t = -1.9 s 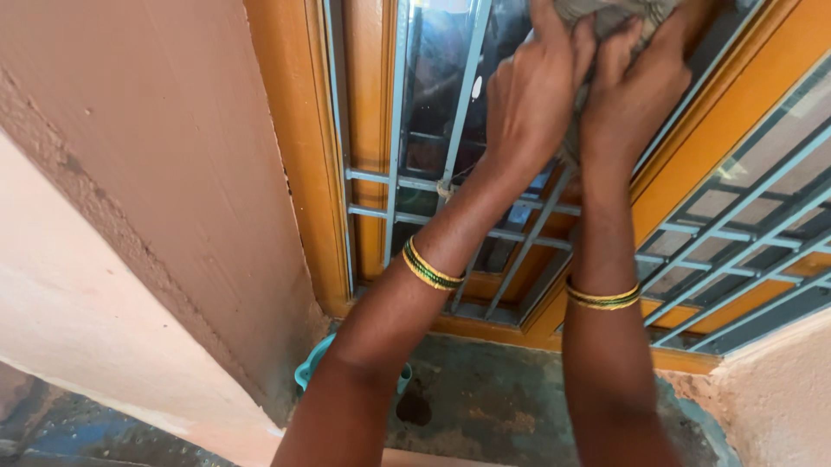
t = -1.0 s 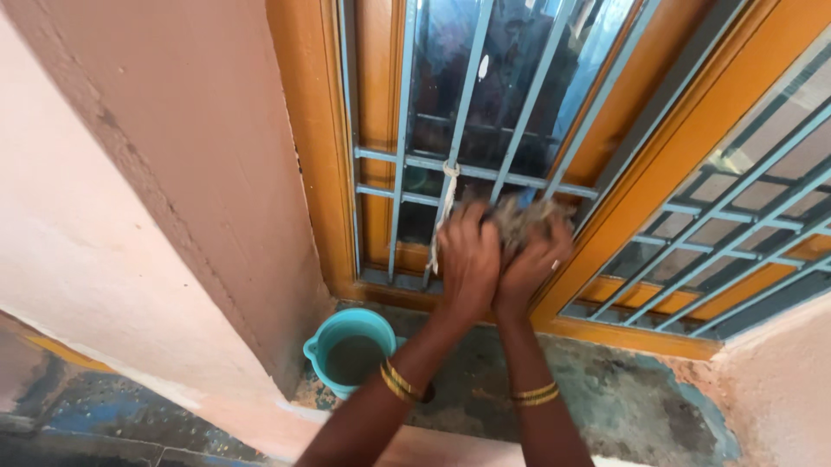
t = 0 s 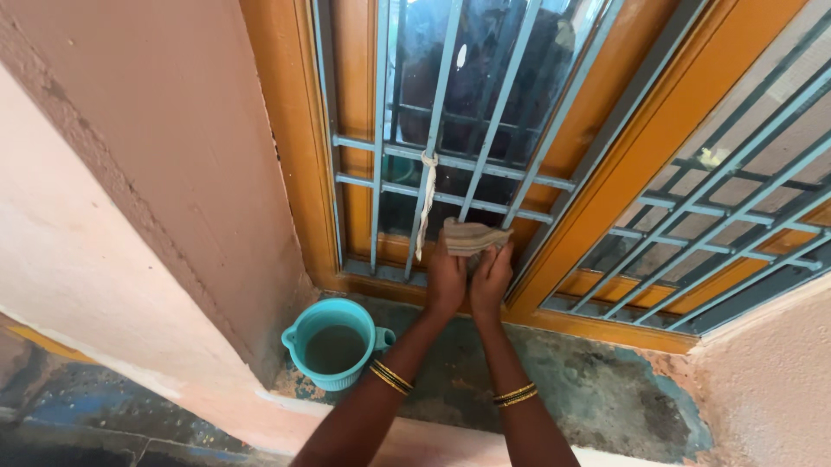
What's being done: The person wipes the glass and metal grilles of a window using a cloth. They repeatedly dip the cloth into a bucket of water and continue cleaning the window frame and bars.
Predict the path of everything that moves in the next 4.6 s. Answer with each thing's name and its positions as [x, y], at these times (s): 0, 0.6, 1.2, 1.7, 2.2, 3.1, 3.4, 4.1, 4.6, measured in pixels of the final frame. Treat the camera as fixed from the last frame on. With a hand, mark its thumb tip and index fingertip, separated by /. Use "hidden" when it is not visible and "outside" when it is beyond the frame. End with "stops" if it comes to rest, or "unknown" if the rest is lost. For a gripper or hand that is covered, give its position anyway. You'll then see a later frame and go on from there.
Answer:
grey-brown striped cloth: [474, 239] [488, 211] [469, 257] [486, 218] [473, 257] [471, 262] [473, 263] [508, 196] [508, 195]
left hand: [461, 250]/[458, 232] [480, 221]/[479, 204] [463, 263]/[459, 246] [478, 227]/[473, 215] [463, 262]/[460, 248] [461, 270]/[456, 258] [456, 275]/[444, 253] [488, 204]/[472, 167] [477, 202]/[471, 165]
right hand: [489, 250]/[490, 243] [508, 219]/[507, 211] [485, 263]/[487, 254] [504, 225]/[499, 220] [487, 260]/[488, 252] [484, 264]/[485, 258] [492, 265]/[497, 266] [516, 212]/[545, 192] [511, 208]/[529, 191]

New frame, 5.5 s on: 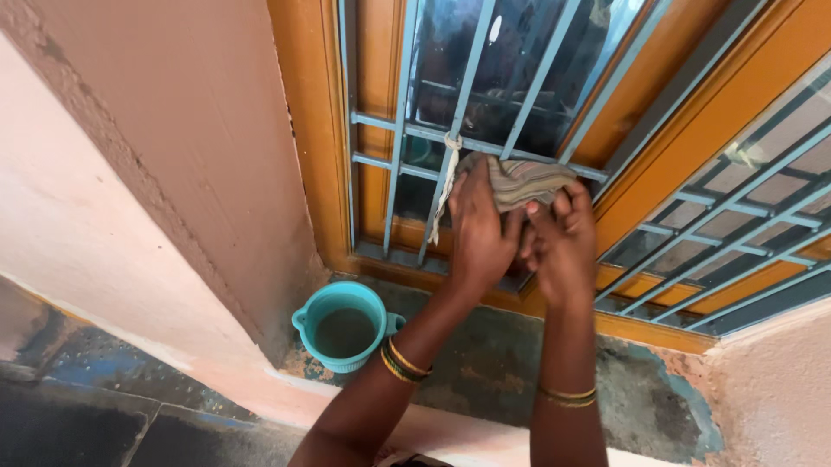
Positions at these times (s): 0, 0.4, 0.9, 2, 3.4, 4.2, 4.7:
grey-brown striped cloth: [522, 183] [521, 187] [514, 217] [513, 188] [510, 220] [520, 195] [522, 193]
left hand: [515, 199]/[485, 156] [492, 197]/[487, 159] [481, 223]/[482, 186] [503, 195]/[497, 162] [483, 233]/[477, 181] [489, 204]/[479, 159] [486, 196]/[488, 162]
right hand: [532, 202]/[547, 182] [523, 195]/[532, 174] [514, 240]/[543, 220] [519, 192]/[530, 174] [510, 240]/[545, 217] [525, 207]/[556, 184] [526, 199]/[541, 181]

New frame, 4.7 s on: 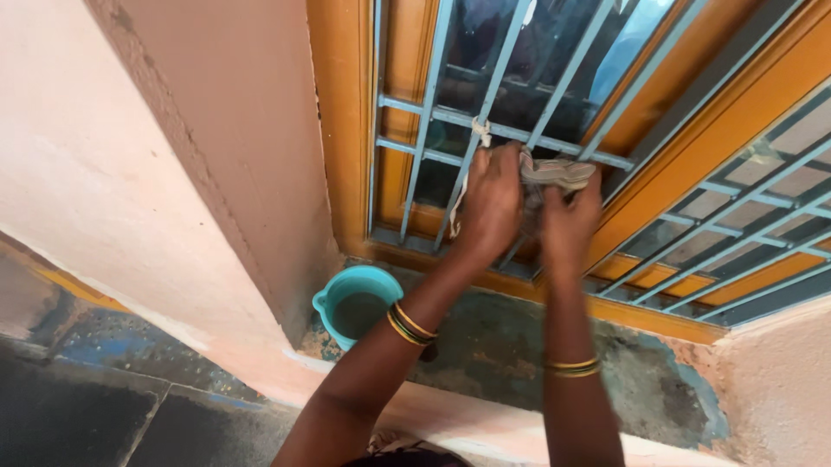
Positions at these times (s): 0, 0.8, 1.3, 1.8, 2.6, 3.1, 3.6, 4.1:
grey-brown striped cloth: [548, 178] [453, 164] [460, 178] [469, 196] [517, 99] [526, 110] [490, 206] [482, 210]
left hand: [511, 180]/[516, 145] [416, 176]/[370, 137] [416, 159]/[393, 135] [417, 209]/[415, 181] [512, 102]/[489, 46] [497, 119]/[466, 56] [484, 236]/[458, 188] [475, 231]/[432, 194]
right hand: [550, 185]/[566, 167] [458, 190]/[513, 167] [483, 179]/[509, 160] [479, 202]/[505, 187] [508, 116]/[513, 99] [510, 133]/[545, 107] [468, 235]/[478, 215] [479, 233]/[496, 212]

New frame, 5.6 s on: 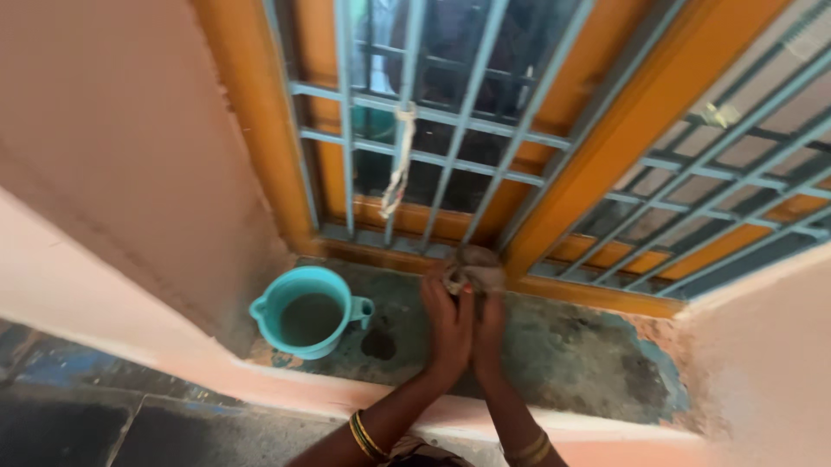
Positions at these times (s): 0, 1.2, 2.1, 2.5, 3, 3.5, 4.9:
grey-brown striped cloth: [474, 271] [653, 224] [599, 285] [701, 226] [705, 227] [641, 264] [746, 239]
left hand: [470, 287]/[451, 265] [644, 209]/[638, 202] [582, 303]/[572, 272] [676, 225]/[667, 216] [691, 222]/[673, 219] [629, 265]/[618, 252] [736, 229]/[714, 229]
right hand: [472, 292]/[474, 278] [679, 221]/[668, 211] [613, 289]/[620, 277] [704, 232]/[708, 223] [707, 230]/[704, 220] [636, 266]/[654, 261] [768, 235]/[770, 219]

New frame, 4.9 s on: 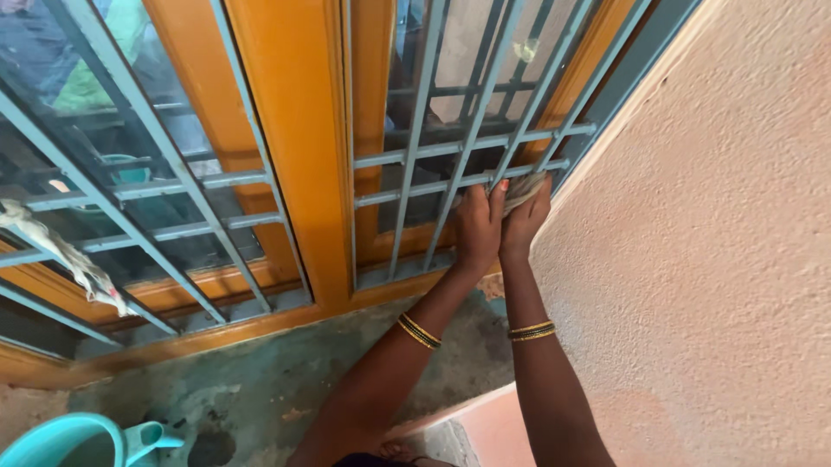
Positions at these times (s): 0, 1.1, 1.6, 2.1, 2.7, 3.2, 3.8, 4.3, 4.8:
grey-brown striped cloth: [517, 192] [509, 252] [625, 160] [569, 90] [541, 128] [484, 230] outside [609, 18] [554, 128]
left hand: [504, 187]/[492, 190] [486, 242]/[482, 229] [584, 184]/[565, 103] [564, 118]/[512, 66] [535, 181]/[542, 143] [479, 262]/[480, 239] [614, 25]/outside [580, 53]/[550, 4] [524, 160]/[524, 122]
right hand: [530, 183]/[528, 166] [529, 239]/[533, 234] [621, 151]/[698, 135] [583, 100]/[614, 55] [513, 142]/[569, 123] [488, 233]/[499, 216] [637, 7]/outside [611, 37]/[627, 6] [586, 151]/[578, 134]

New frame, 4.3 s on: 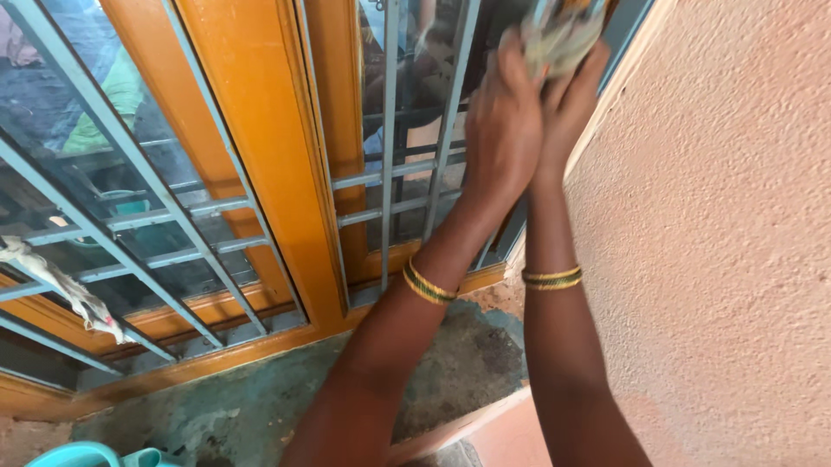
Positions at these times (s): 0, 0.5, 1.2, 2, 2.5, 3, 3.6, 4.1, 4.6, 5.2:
grey-brown striped cloth: [561, 42] [522, 140] [479, 136] [443, 7] [420, 144] [406, 217] [413, 196] [408, 243] [420, 289] [469, 174]
left hand: [537, 73]/[506, 32] [496, 170]/[492, 136] [458, 167]/[409, 115] [433, 44]/[388, 22] [419, 178]/[373, 130] [393, 261]/[388, 236] [391, 239]/[378, 213] [396, 283]/[392, 263] [402, 311]/[405, 295] [455, 220]/[452, 186]
right hand: [566, 58]/[578, 30] [555, 160]/[548, 145] [527, 143]/[548, 116] [471, 35]/[464, 11] [435, 164]/[454, 133] [415, 251]/[416, 228] [437, 228]/[449, 196] [417, 255]/[431, 228] [433, 295]/[427, 275] [477, 194]/[494, 166]

